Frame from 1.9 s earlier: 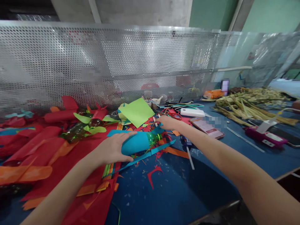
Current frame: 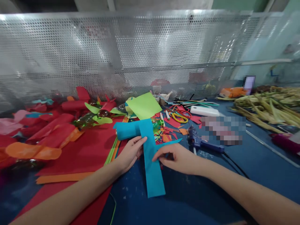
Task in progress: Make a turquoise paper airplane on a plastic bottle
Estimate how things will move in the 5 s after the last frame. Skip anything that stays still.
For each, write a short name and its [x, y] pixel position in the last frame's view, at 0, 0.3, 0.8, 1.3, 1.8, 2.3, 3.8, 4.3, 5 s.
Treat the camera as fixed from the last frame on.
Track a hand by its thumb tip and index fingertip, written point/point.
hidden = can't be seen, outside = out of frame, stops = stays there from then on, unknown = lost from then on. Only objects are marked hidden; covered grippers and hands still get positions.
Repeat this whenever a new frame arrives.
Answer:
plastic bottle wrapped in turquoise paper: [136, 129] [136, 129] [136, 129] [136, 129] [136, 129] [137, 118] [125, 102] [133, 113] [136, 124]
turquoise paper strip: [152, 159] [151, 164] [153, 157] [159, 178] [164, 176] [163, 168] [163, 128] stops
long turquoise paper strip: [117, 126] [117, 126] [117, 126] [117, 126] [117, 126] [117, 126] [139, 120] [164, 134] [168, 171]
left hand: [151, 138]/[148, 144] [153, 139]/[152, 146] [156, 145]/[156, 150] [160, 156]/[161, 151] [150, 142]/[151, 136] [129, 127]/[130, 112] [122, 113]/[118, 102] [128, 122]/[126, 109] [155, 151]/[159, 140]
right hand: [161, 160]/[152, 164] [157, 158]/[155, 163] [157, 149]/[156, 154] [164, 141]/[168, 134] [166, 143]/[163, 145] [168, 143]/[162, 147] [142, 119]/[142, 117] [164, 132]/[167, 132] [175, 162]/[188, 168]

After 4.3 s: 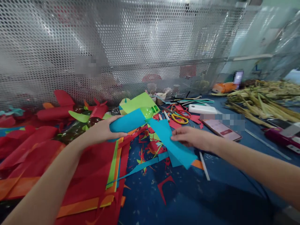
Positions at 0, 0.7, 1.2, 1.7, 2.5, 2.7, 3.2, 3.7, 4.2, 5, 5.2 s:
plastic bottle wrapped in turquoise paper: [132, 121] [136, 133] stops
long turquoise paper strip: [172, 144] [184, 185] [184, 188] stops
white marker with green end: [166, 116] [166, 116] [166, 116] [166, 115] [181, 145] [184, 142] [182, 152] [180, 155] [180, 156] [181, 125] [175, 117]
left hand: [128, 133]/[123, 116] [165, 165]/[166, 149] [174, 191]/[180, 168] [172, 196]/[179, 171] [181, 208]/[184, 182] [180, 206]/[184, 182] [182, 206]/[182, 183] [182, 205]/[182, 184] [182, 204]/[183, 184] [178, 199]/[181, 175] [175, 197]/[180, 172]
right hand: [169, 139]/[172, 140] [186, 173]/[202, 178] [165, 116]/[165, 112] [164, 117]/[162, 113] [177, 136]/[183, 145] [178, 134]/[184, 141] [170, 150]/[178, 151] [169, 156]/[175, 155] [168, 156]/[176, 156] [181, 131]/[177, 128] [176, 122]/[173, 120]

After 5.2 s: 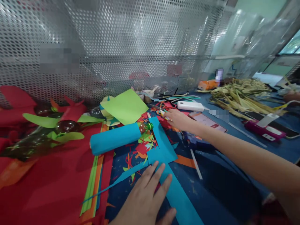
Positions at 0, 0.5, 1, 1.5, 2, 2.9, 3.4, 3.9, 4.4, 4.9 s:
white marker with green end: [165, 116] [164, 123] stops
cream-colored pen: [149, 116] [152, 119] [157, 124] [160, 159] [178, 179] [183, 183] [172, 152] [170, 153] stops
left hand: [169, 207]/[173, 177] [167, 207]/[172, 180] [156, 181]/[158, 167] [160, 177]/[164, 181] [156, 180]/[161, 162] [165, 194]/[161, 207] [154, 196]/[167, 178] [153, 194]/[165, 176] stops

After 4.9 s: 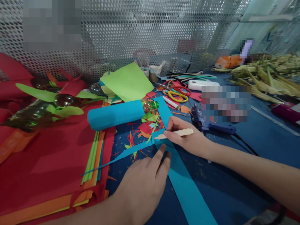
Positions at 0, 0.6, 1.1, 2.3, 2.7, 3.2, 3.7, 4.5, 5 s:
long turquoise paper strip: [184, 182] [184, 182] [184, 182] [184, 182] [184, 182] [184, 182] [184, 182] [185, 183] [171, 186]
cream-colored pen: [175, 134] [178, 130] [183, 128] [178, 133] [176, 134] [176, 134] [185, 126] [190, 117] [188, 128]
left hand: [153, 174]/[168, 156] [153, 174]/[169, 156] [153, 173]/[168, 156] [153, 173]/[169, 156] [153, 173]/[168, 156] [153, 174]/[168, 158] [155, 172]/[169, 157] [151, 172]/[171, 154] [160, 178]/[167, 169]
right hand: [164, 134]/[171, 135] [169, 129]/[176, 130] [175, 128]/[181, 129] [167, 132]/[174, 133] [165, 134]/[174, 134] [167, 135]/[174, 135] [176, 125]/[183, 128] [179, 108]/[182, 115] [174, 119]/[171, 126]

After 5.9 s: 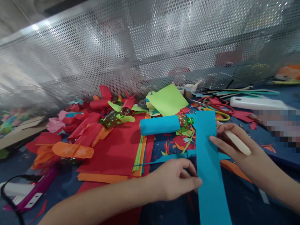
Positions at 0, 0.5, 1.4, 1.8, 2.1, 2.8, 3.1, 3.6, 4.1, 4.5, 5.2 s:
long turquoise paper strip: [210, 169] [226, 196] [227, 200] stops
cream-colored pen: [233, 138] [215, 150] [217, 147] [215, 146] [215, 148] [212, 149] [213, 146] [221, 145] [225, 146] [226, 146] [218, 150]
left hand: [204, 185]/[197, 185] [177, 171]/[198, 161] [178, 172]/[205, 169] [179, 172]/[203, 170] [179, 174]/[203, 170] stops
right hand: [210, 138]/[219, 133] [205, 163]/[205, 154] [200, 144]/[208, 144] [200, 144]/[209, 147] [200, 147]/[208, 149] [197, 147]/[206, 149] [199, 144]/[208, 147] [207, 143]/[215, 144] [210, 144]/[220, 146] [212, 144]/[223, 146] [201, 147]/[211, 150]

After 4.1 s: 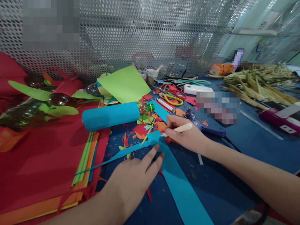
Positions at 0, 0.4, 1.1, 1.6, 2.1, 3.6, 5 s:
cream-colored pen: [178, 130] [178, 131] [172, 135] [171, 137] [180, 126] [177, 131] [158, 161]
left hand: [138, 170]/[162, 157] [138, 170]/[162, 156] [140, 169]/[161, 156] [139, 171]/[162, 156] [138, 172]/[163, 155] [134, 143]/[138, 134] [127, 133]/[141, 142]
right hand: [166, 131]/[174, 132] [167, 131]/[176, 131] [158, 136]/[167, 136] [157, 139]/[166, 138] [169, 126]/[177, 128] [170, 127]/[173, 130] [153, 173]/[158, 168]

